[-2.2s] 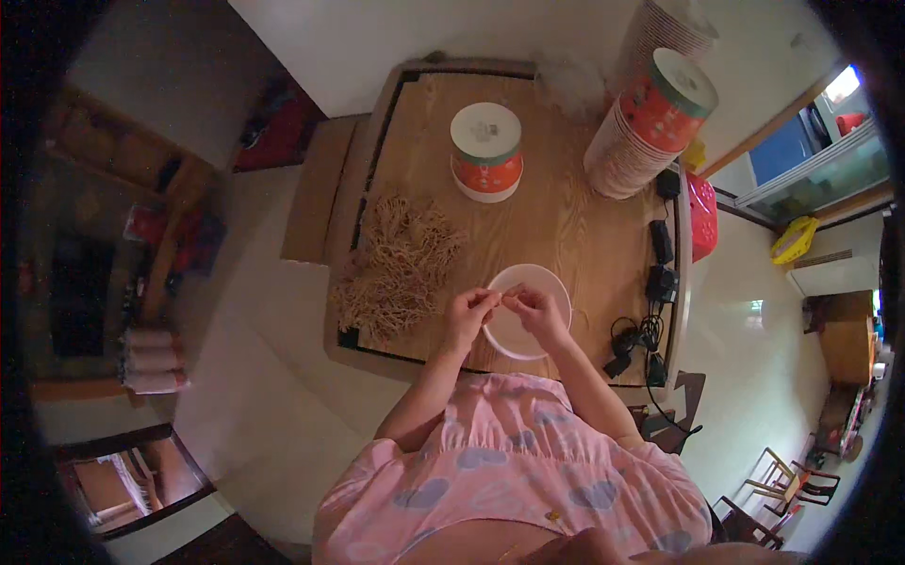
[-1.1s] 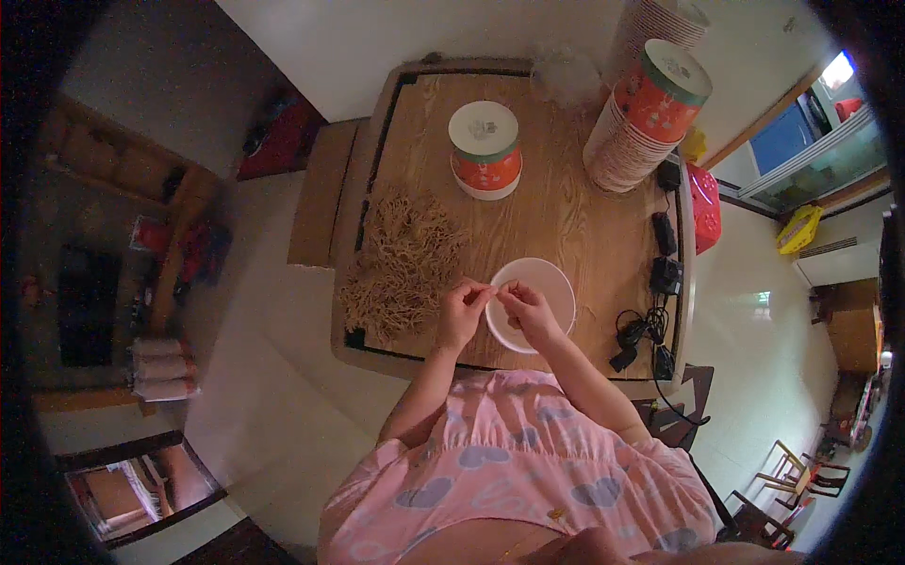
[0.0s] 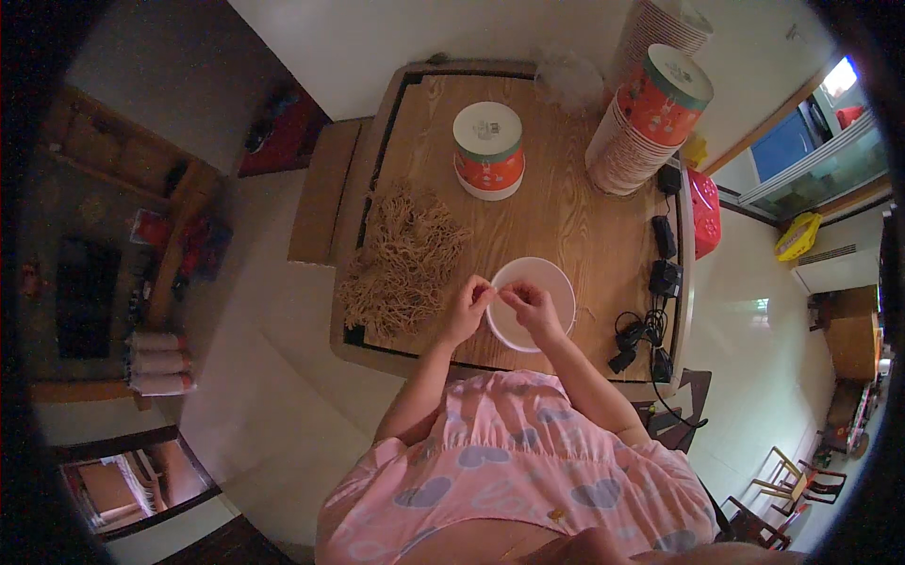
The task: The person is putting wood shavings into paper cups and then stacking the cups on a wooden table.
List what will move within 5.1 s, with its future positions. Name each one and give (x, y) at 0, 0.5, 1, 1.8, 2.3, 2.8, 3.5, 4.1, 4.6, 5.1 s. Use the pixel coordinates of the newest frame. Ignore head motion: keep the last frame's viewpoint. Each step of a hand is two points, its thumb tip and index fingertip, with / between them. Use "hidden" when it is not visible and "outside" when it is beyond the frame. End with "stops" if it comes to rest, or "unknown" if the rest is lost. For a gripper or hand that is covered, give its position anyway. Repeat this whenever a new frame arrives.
orange paper cup with white inside: (532, 304) (532, 304) (532, 304) (531, 303) (531, 303) (530, 302) (539, 310) (544, 324) (541, 338) (531, 339)
short piece of tan twine: (496, 290) (502, 290) (496, 291) (502, 279) (501, 278) (501, 278) (507, 285) (512, 287) (516, 288) (516, 280)
left hand: (489, 290)/(487, 288) (496, 294)/(497, 290) (494, 289)/(489, 291) (486, 278)/(492, 270) (485, 281)/(493, 272) (486, 281)/(493, 271) (499, 284)/(500, 280) (499, 289)/(507, 291) (513, 290)/(515, 289) (514, 284)/(515, 280)
right hand: (507, 293)/(505, 295) (510, 291)/(509, 295) (504, 298)/(505, 294) (504, 284)/(506, 284) (503, 283)/(504, 283) (503, 284)/(504, 285) (509, 292)/(513, 288) (490, 308)/(490, 302) (511, 293)/(528, 290) (519, 279)/(526, 282)

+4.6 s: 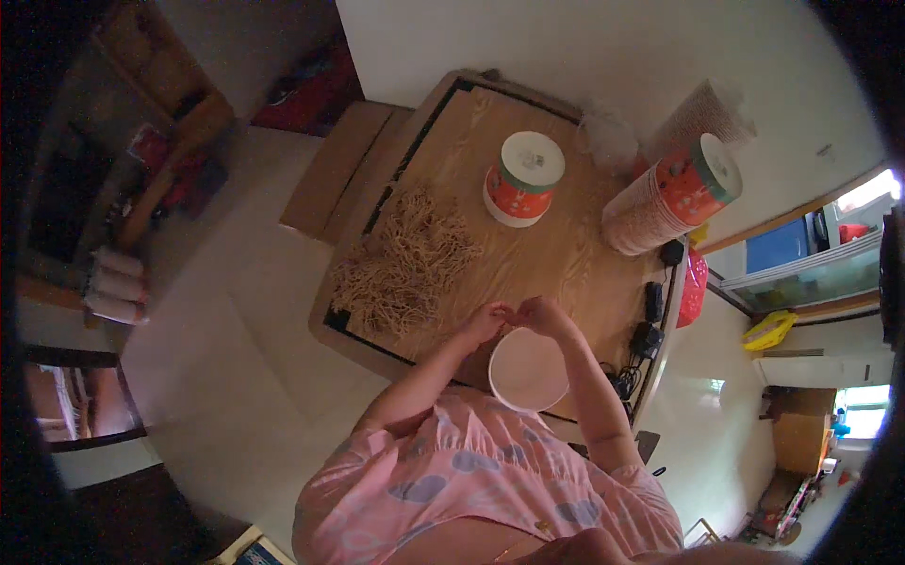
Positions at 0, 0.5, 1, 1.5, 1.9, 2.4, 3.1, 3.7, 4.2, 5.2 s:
left hand: (512, 316)/(513, 316) (512, 310)/(513, 307) (518, 315)/(516, 314) (518, 314)/(515, 316) (520, 317)/(516, 319) (519, 317)/(515, 318) (501, 327)/(500, 323) (501, 327)/(501, 322) (498, 325)/(494, 323) (505, 312)/(507, 314)
right hand: (509, 318)/(523, 320) (519, 308)/(524, 312) (523, 303)/(525, 305) (521, 296)/(529, 315) (524, 307)/(529, 313) (527, 306)/(535, 315) (519, 315)/(519, 313) (522, 310)/(521, 309) (521, 309)/(521, 309) (518, 317)/(518, 314)

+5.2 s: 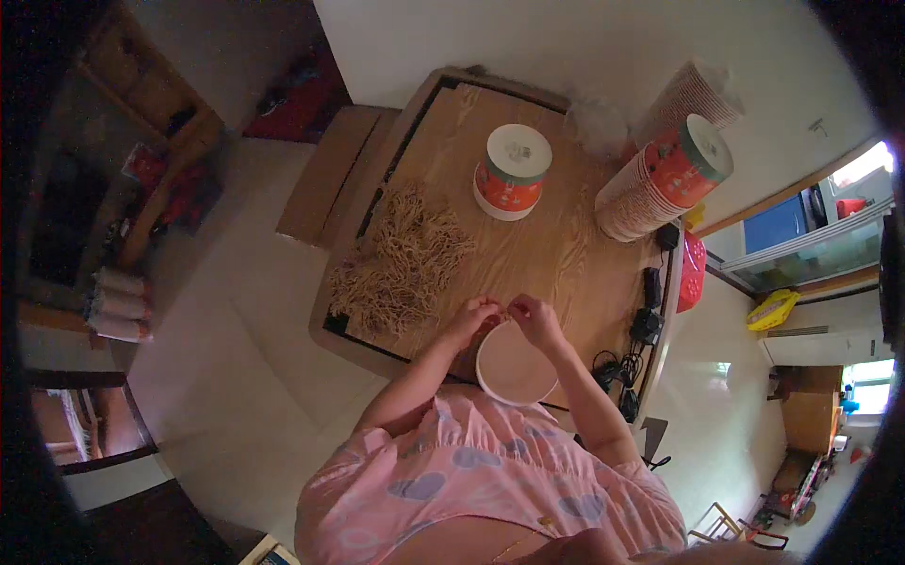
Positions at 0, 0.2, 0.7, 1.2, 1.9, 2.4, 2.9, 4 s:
left hand: (500, 306)/(502, 308) (495, 302)/(500, 305) (498, 300)/(500, 305) (496, 303)/(499, 303) (498, 305)/(500, 302) (495, 306)/(494, 303) (484, 314)/(484, 313) (489, 313)/(486, 315)

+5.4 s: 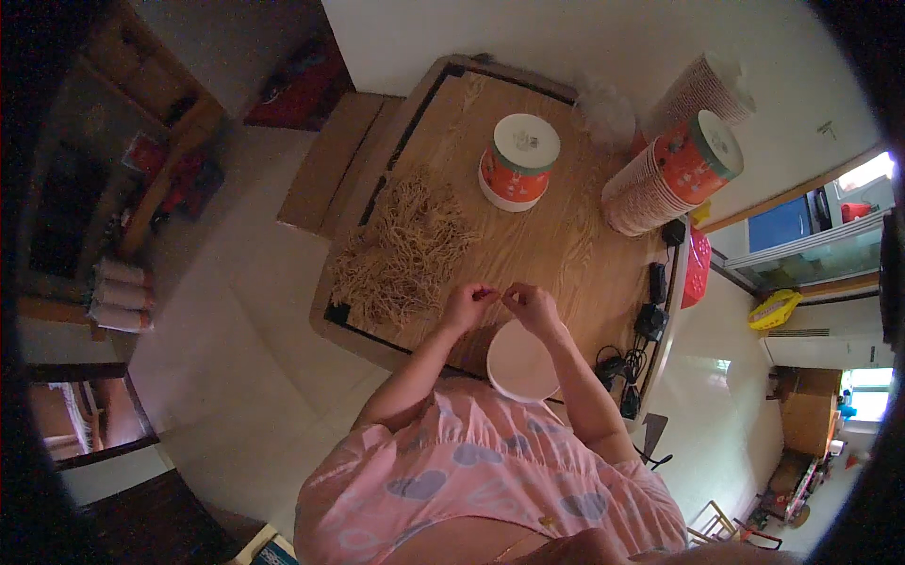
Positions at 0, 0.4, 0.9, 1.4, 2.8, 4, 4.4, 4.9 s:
short piece of tan twine: (502, 297) (505, 295) (524, 297) hidden (524, 311) (525, 324) stops
left hand: (495, 296)/(494, 294) (501, 288)/(501, 286) (506, 281)/(505, 276) (501, 283)/(501, 280) (516, 305)/(516, 303) (518, 314)/(516, 314) (520, 322)/(519, 319) (520, 322)/(519, 318)
right hand: (507, 298)/(511, 296) (510, 292)/(515, 292) (519, 282)/(519, 286) (525, 300)/(525, 305) (528, 319)/(528, 323) (532, 336)/(533, 335) stops

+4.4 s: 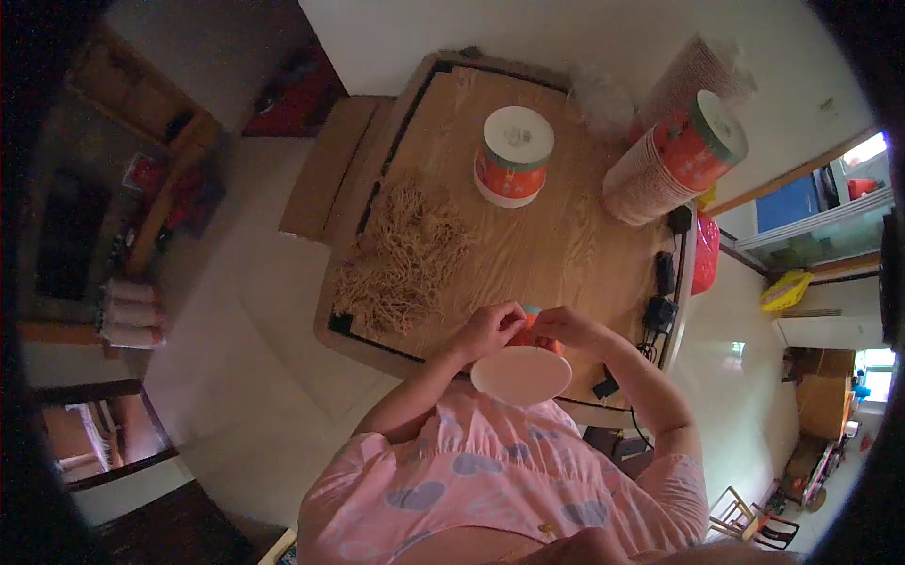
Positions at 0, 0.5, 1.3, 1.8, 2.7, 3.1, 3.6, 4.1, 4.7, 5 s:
orange paper cup with white inside: (523, 359) (523, 357) (507, 349) (503, 344) (521, 324) (512, 294) (524, 290) (524, 296) (524, 307) (523, 308)
left hand: (520, 323)/(519, 319) (520, 322)/(520, 318) (467, 342)/(453, 324) (469, 319)/(474, 308) (481, 294)/(473, 289) (502, 333)/(503, 328) (502, 333)/(502, 335) (516, 329)/(511, 323) (514, 319)/(519, 310) (513, 317)/(517, 306)
right hand: (534, 334)/(536, 339) (533, 338)/(538, 341) (548, 319)/(548, 324) (605, 223)/(601, 227) (651, 292)/(652, 290) (580, 293)/(581, 290) (576, 294)/(574, 291) (573, 298)/(571, 298) stops

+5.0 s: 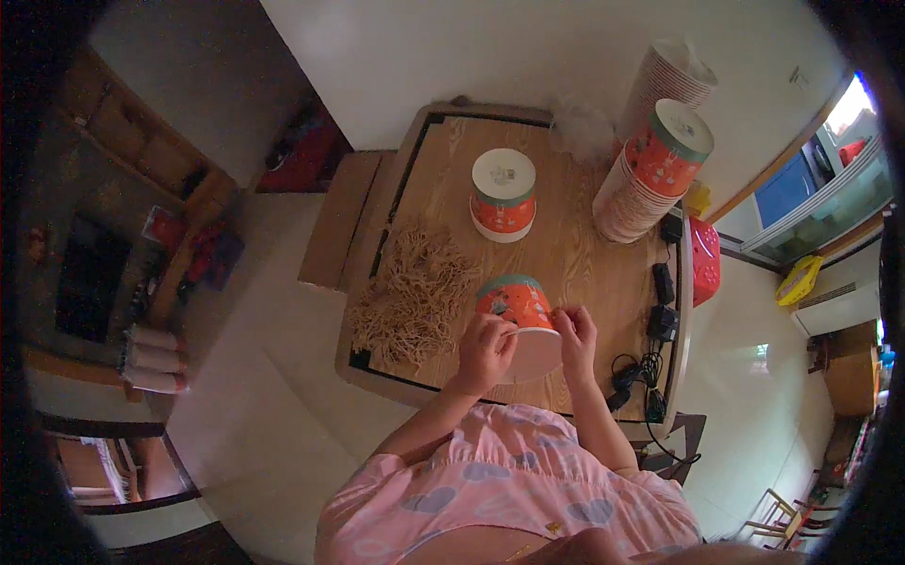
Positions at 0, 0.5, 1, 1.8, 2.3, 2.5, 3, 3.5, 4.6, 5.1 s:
orange paper cup with white inside: (516, 325) (514, 335) (515, 325) (522, 336) (525, 346) stops
short piece of tan twine: hidden hidden hidden hidden (500, 297) (510, 318) (515, 325) (510, 325) stops
left hand: (511, 336)/(512, 325) (513, 334)/(518, 318) (513, 344)/(512, 336) (513, 336)/(520, 321) (495, 314)/(494, 304) (502, 320)/(506, 314) (510, 328)/(511, 327) (506, 324)/(502, 329) (506, 325)/(505, 331) (503, 332)/(503, 332)
right hand: (561, 313)/(558, 314) (556, 316)/(554, 316) (556, 317)/(554, 318) (563, 313)/(562, 312) (544, 325)/(541, 330) (529, 328)/(525, 333) (518, 330)/(519, 333) stops

